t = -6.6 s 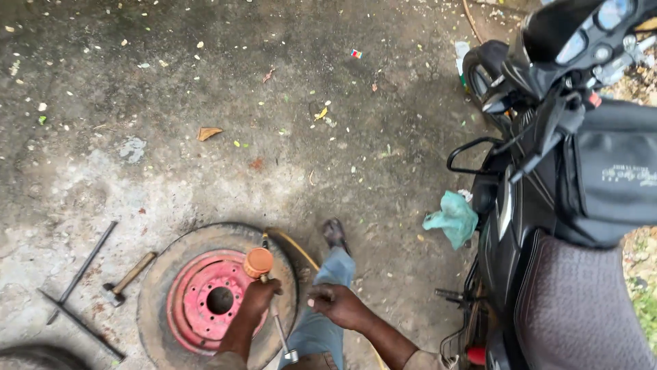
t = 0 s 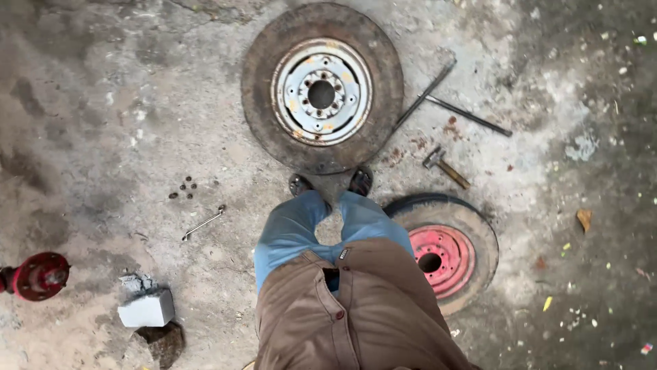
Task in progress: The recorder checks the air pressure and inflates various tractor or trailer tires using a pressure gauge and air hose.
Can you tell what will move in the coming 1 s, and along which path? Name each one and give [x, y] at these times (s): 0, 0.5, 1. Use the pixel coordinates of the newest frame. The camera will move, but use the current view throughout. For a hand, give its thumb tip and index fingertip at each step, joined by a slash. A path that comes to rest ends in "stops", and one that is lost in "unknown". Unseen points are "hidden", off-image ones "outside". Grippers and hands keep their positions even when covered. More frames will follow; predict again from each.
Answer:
orange tire pressure gauge: hidden [169, 244] [267, 120]
yellow air hose with metal inflator nozzle: hidden [491, 280] [446, 71]
right hand: [395, 336]/[398, 342] [496, 260]/[494, 264] [461, 68]/[451, 73]

